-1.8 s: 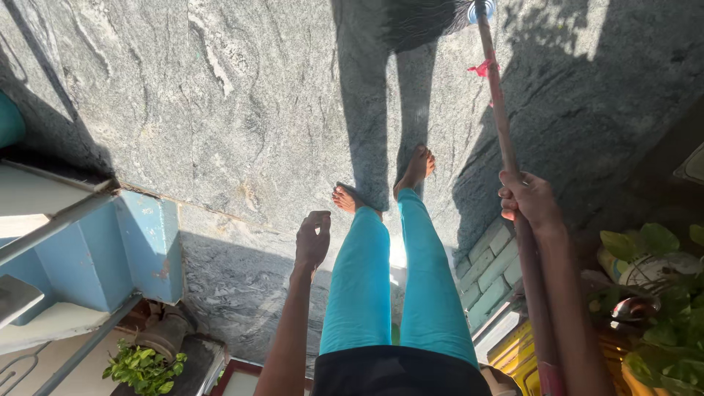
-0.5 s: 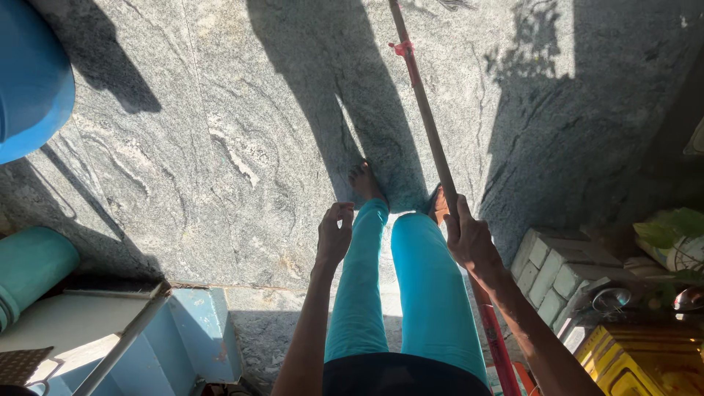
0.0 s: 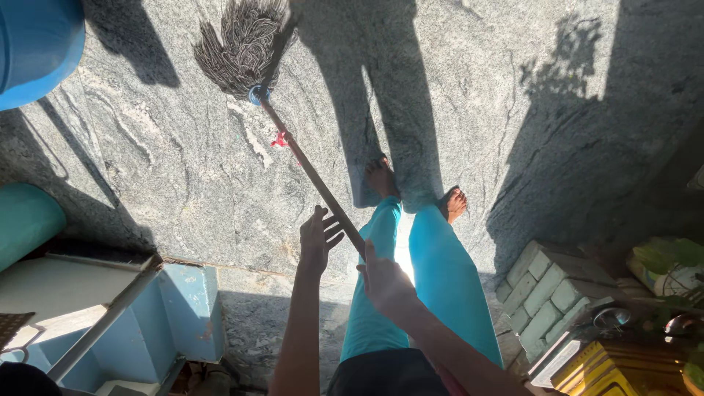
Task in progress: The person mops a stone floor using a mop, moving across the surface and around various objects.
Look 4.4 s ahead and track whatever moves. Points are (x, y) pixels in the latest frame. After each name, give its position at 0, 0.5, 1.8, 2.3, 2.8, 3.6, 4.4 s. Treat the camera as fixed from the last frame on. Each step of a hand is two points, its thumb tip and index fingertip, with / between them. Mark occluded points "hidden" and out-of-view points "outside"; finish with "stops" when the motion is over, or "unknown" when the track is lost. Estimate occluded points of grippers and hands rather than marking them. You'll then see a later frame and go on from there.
string mop with long handle: (300, 157) (297, 162) (699, 187) (702, 100) (518, 72) outside outside
left hand: (321, 212)/(330, 211) (309, 210)/(310, 206) (509, 191)/(494, 186) (525, 147)/(504, 146) (480, 131)/(469, 131) (659, 124)/(623, 126) outside
right hand: (359, 269)/(372, 241) (320, 215)/(325, 223) (689, 244)/(666, 253) (686, 172)/(664, 186) (531, 152)/(522, 167) outside outside

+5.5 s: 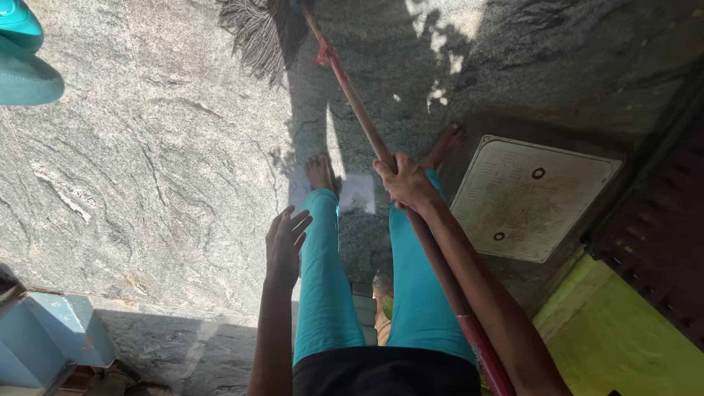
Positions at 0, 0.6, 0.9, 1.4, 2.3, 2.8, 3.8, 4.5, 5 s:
string mop with long handle: (352, 99) (677, 88) outside (608, 193) (252, 157) (308, 191) (472, 204) (198, 125) (114, 182)
left hand: (283, 217)/(292, 208) (418, 172)/(414, 167) (431, 170)/(422, 168) (389, 177)/(388, 172) (228, 255)/(241, 241) (230, 246)/(244, 233) (282, 246)/(291, 235) (113, 237)/(138, 227) (95, 255)/(119, 243)
right hand: (377, 166)/(391, 178) (676, 44)/(662, 64) outside/(693, 164) (610, 254)/(596, 259) (279, 214)/(286, 225) (330, 264)/(342, 271) (466, 260)/(455, 267) (206, 149)/(204, 165) (133, 242)/(155, 248)

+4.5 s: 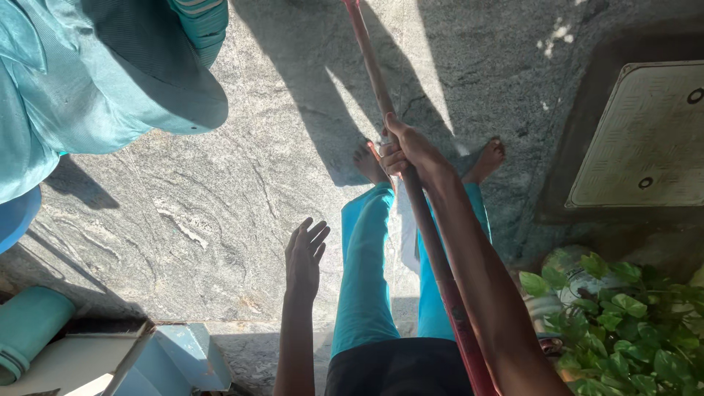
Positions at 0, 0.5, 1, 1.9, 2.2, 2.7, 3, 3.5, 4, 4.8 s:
string mop with long handle: (380, 90) (280, 178) (415, 166) (454, 245) (328, 225) (236, 262) (295, 251) (451, 291) (424, 333) (244, 268)
left hand: (301, 228)/(311, 218) (281, 251)/(292, 239) (304, 257)/(314, 242) (292, 279)/(297, 268) (243, 293)/(250, 282) (220, 308)/(227, 299) (246, 297)/(253, 287) (288, 307)/(291, 296) (303, 317)/(304, 305) (190, 326)/(200, 314)
right hand: (389, 115)/(386, 133) (309, 235)/(324, 239) (430, 228)/(430, 236) (460, 299)/(446, 305) (341, 282)/(334, 290) (253, 314)/(260, 322) (301, 316)/(305, 323) (440, 336)/(432, 345) (403, 383)/(392, 386) (249, 323)/(248, 332)

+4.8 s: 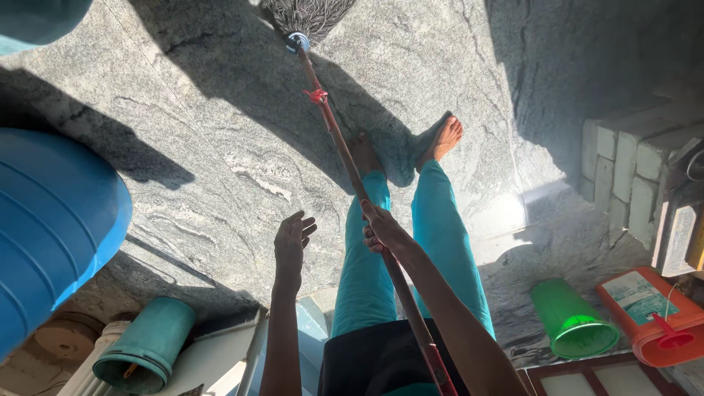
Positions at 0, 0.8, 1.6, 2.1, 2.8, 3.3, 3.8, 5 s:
string mop with long handle: (334, 132) (314, 170) (520, 238) (393, 210) (197, 191) (128, 113) (25, 9) outside
left hand: (297, 220)/(303, 212) (292, 245)/(297, 235) (337, 269)/(341, 259) (269, 274)/(279, 264) (166, 299)/(175, 288) (131, 251)/(147, 241) (16, 193)/(31, 183) outside
right hand: (363, 201)/(365, 218) (338, 211)/(336, 219) (523, 284)/(514, 294) (407, 259)/(406, 266) (245, 261)/(250, 260) (178, 179)/(189, 174) (67, 60)/(90, 63) outside

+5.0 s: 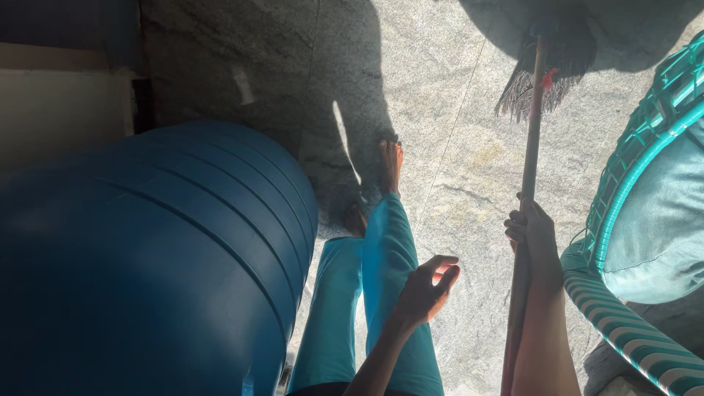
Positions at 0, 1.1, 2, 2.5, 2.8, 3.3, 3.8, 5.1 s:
string mop with long handle: (533, 132) outside (225, 107) (234, 94) (268, 56) outside (529, 26) (319, 202)
left hand: (458, 269)/(455, 259) (404, 174)/(417, 173) (364, 198)/(404, 195) (374, 203)/(424, 200) (402, 200)/(456, 194) (461, 153)/(485, 208) (476, 191)/(482, 219) (417, 345)/(407, 329)
right hand: (525, 200)/(515, 196) (445, 12)/outside (292, 176)/(288, 143) (288, 147)/(294, 148) (299, 101)/(304, 101) (433, 25)/(436, 28) (522, 71)/(519, 77) (380, 276)/(393, 275)

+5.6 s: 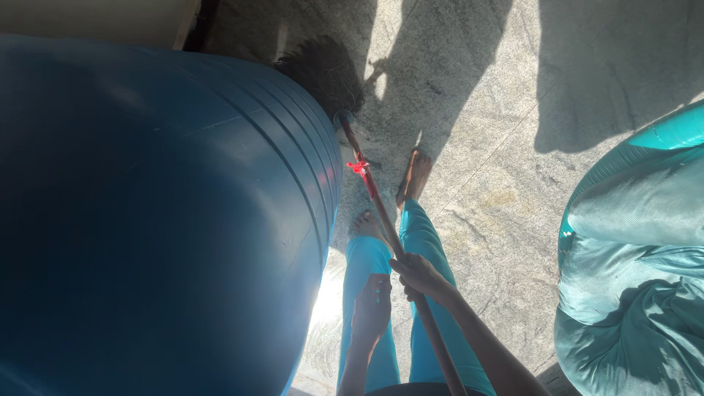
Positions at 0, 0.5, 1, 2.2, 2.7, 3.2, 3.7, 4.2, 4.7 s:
string mop with long handle: (371, 187) (389, 143) (523, 99) (358, 179) (436, 249) (497, 360) (458, 328) (335, 318) (365, 339)
left hand: (384, 283)/(385, 279) (382, 254)/(378, 254) (375, 250)/(373, 254) (329, 290)/(329, 287) (339, 309)/(337, 305) (356, 346)/(352, 340) (341, 361)/(338, 356) (282, 379)/(284, 373) (296, 382)/(295, 375)
right hand: (391, 258)/(400, 269) (413, 207)/(419, 218) (520, 158)/(512, 166) (358, 228)/(349, 239) (434, 299)/(427, 305) outside (457, 370)/(444, 363) (338, 360)/(333, 360) (366, 382)/(364, 377)

